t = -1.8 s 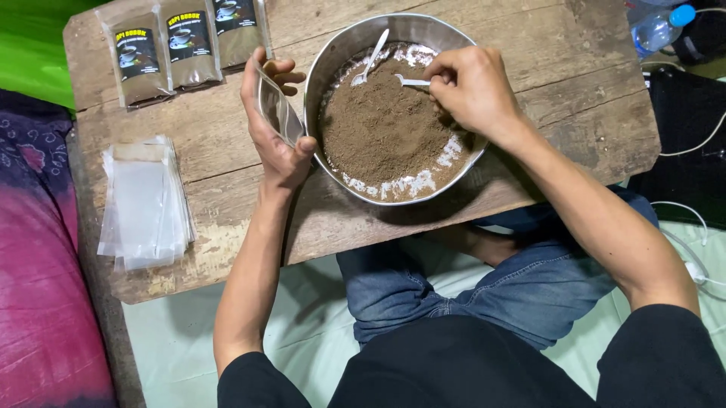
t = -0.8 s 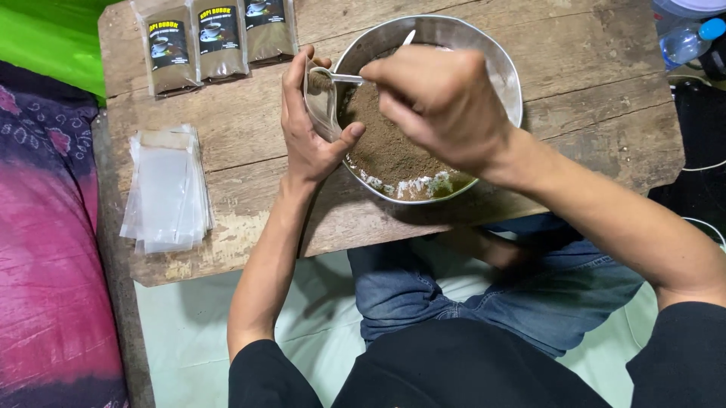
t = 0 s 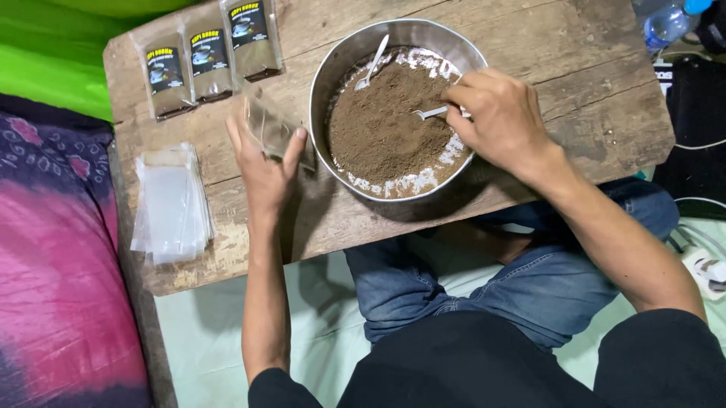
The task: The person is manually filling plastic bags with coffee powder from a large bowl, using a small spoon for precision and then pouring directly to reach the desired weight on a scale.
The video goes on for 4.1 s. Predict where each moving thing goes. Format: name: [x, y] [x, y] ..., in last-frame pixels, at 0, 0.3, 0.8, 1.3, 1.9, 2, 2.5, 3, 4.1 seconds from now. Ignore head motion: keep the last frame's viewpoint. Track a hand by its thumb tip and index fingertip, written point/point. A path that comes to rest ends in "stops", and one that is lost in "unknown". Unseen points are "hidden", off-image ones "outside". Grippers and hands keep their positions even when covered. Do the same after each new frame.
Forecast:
clear unlabeled zip bag with coffee powder: [272, 128] [253, 146] outside outside outside outside outside [380, 1] outside
small white plastic spoon: [432, 112] [441, 110] [445, 97] stops
left hand: [305, 128]/[253, 92] [256, 133]/[221, 112] [378, 46]/[359, 28] [378, 42]/[369, 49] [388, 61]/[376, 38] [387, 63]/[377, 39] [383, 56]/[377, 42] [379, 58]/[382, 56] [391, 60]/[377, 46]
right hand: [453, 100]/[450, 98] [445, 88]/[440, 92] [369, 44]/[376, 43] [391, 35]/[402, 50] [384, 60]/[390, 52] [385, 58]/[391, 53] [396, 59]/[404, 55] [400, 59]/[400, 58] [396, 51]/[396, 54]

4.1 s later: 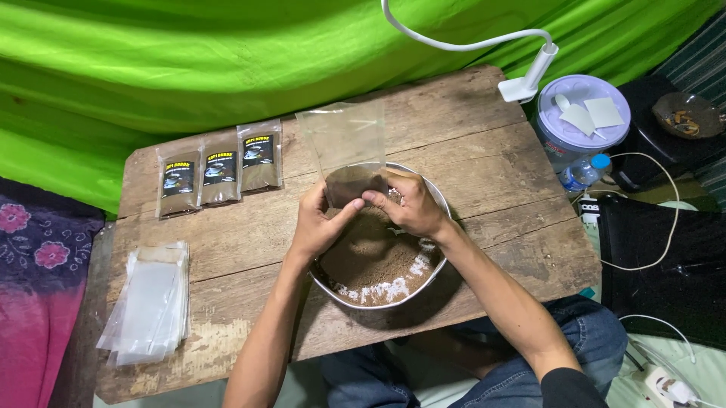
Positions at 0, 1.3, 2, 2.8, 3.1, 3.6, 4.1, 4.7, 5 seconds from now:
clear unlabeled zip bag with coffee powder: [347, 155] [352, 144] [355, 143] [356, 138] [343, 149] [346, 155] [349, 169] [357, 166] [356, 166]
left hand: [363, 202]/[354, 191] [352, 193]/[344, 183] [360, 196]/[353, 187] [323, 178]/[329, 187] [361, 197]/[351, 179] [363, 203]/[353, 197] [360, 202]/[353, 195] stops
right hand: [367, 196]/[368, 198] [367, 189]/[379, 198] [370, 184]/[366, 187] [379, 179]/[373, 182] [372, 188]/[366, 187] [367, 201]/[368, 198] [366, 201]/[364, 197] [363, 210]/[374, 216] [364, 210]/[373, 217]

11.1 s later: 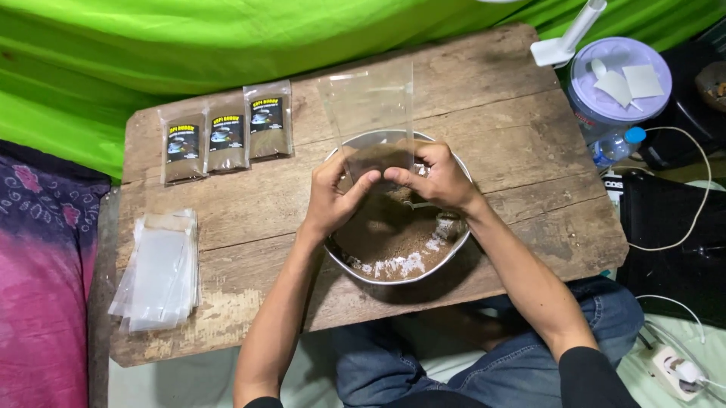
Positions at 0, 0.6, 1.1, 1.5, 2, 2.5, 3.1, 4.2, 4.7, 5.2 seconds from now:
clear unlabeled zip bag with coffee powder: [372, 125] [374, 130] [373, 125] [354, 122] [353, 120] [374, 105] [371, 107] [379, 114] [373, 111] [381, 109]
left hand: [380, 172]/[374, 162] [384, 182]/[376, 175] [384, 184]/[377, 174] [379, 177]/[374, 174] [383, 180]/[375, 174] [381, 181]/[373, 187] [370, 172]/[366, 189] [375, 177]/[369, 197] stops
right hand: [384, 175]/[388, 172] [394, 175]/[395, 183] [389, 173]/[387, 173] [382, 179]/[379, 173] [385, 176]/[391, 183] [393, 165]/[392, 176] [391, 166]/[395, 177] [393, 168]/[398, 179] [394, 170]/[404, 182] [396, 168]/[406, 180]

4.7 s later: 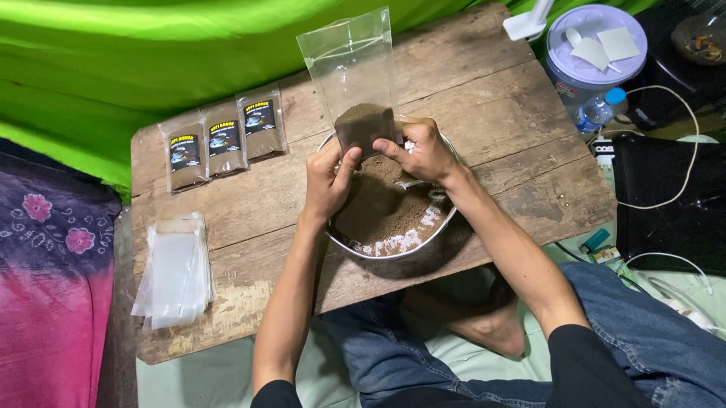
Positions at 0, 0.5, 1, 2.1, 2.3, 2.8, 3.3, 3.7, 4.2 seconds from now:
clear unlabeled zip bag with coffee powder: [352, 87] [358, 85] [339, 82] [369, 111] [372, 111] [371, 112] [370, 111] [370, 113] [363, 107]
left hand: [359, 147]/[358, 169] [360, 148]/[359, 166] [355, 143]/[355, 150] [367, 146]/[360, 142] [374, 152]/[363, 143] [371, 151]/[361, 146] [376, 154]/[364, 142] [372, 149]/[366, 149] [363, 146]/[357, 145]
right hand: [378, 144]/[390, 155] [380, 142]/[392, 153] [382, 126]/[379, 139] [378, 146]/[372, 140] [379, 145]/[372, 139] [378, 151]/[374, 145] [377, 147]/[375, 142] [378, 145]/[377, 145] [382, 145]/[378, 140]

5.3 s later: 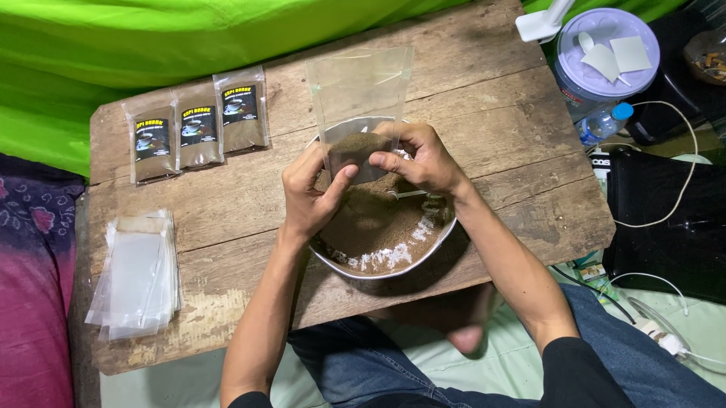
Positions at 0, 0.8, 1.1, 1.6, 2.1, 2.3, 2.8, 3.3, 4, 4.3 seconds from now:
clear unlabeled zip bag with coffee powder: [360, 116] [362, 119] [363, 120] [356, 126] [347, 141] [349, 139] [346, 114] [349, 101] [341, 112] [335, 122]
left hand: [358, 162]/[350, 163] [358, 164]/[347, 167] [355, 166]/[351, 167] [353, 164]/[350, 157] [354, 166]/[353, 156] [357, 168]/[355, 159] [359, 168]/[347, 145] [368, 176]/[360, 173] [369, 173]/[359, 162] [361, 170]/[351, 157]
right hand: [373, 157]/[370, 153] [376, 156]/[371, 154] [376, 152]/[370, 155] [374, 160]/[368, 160] [366, 174]/[359, 169] [369, 174]/[361, 170] [368, 165]/[360, 152] [379, 155]/[366, 152] [367, 162]/[360, 154] [367, 168]/[361, 160]

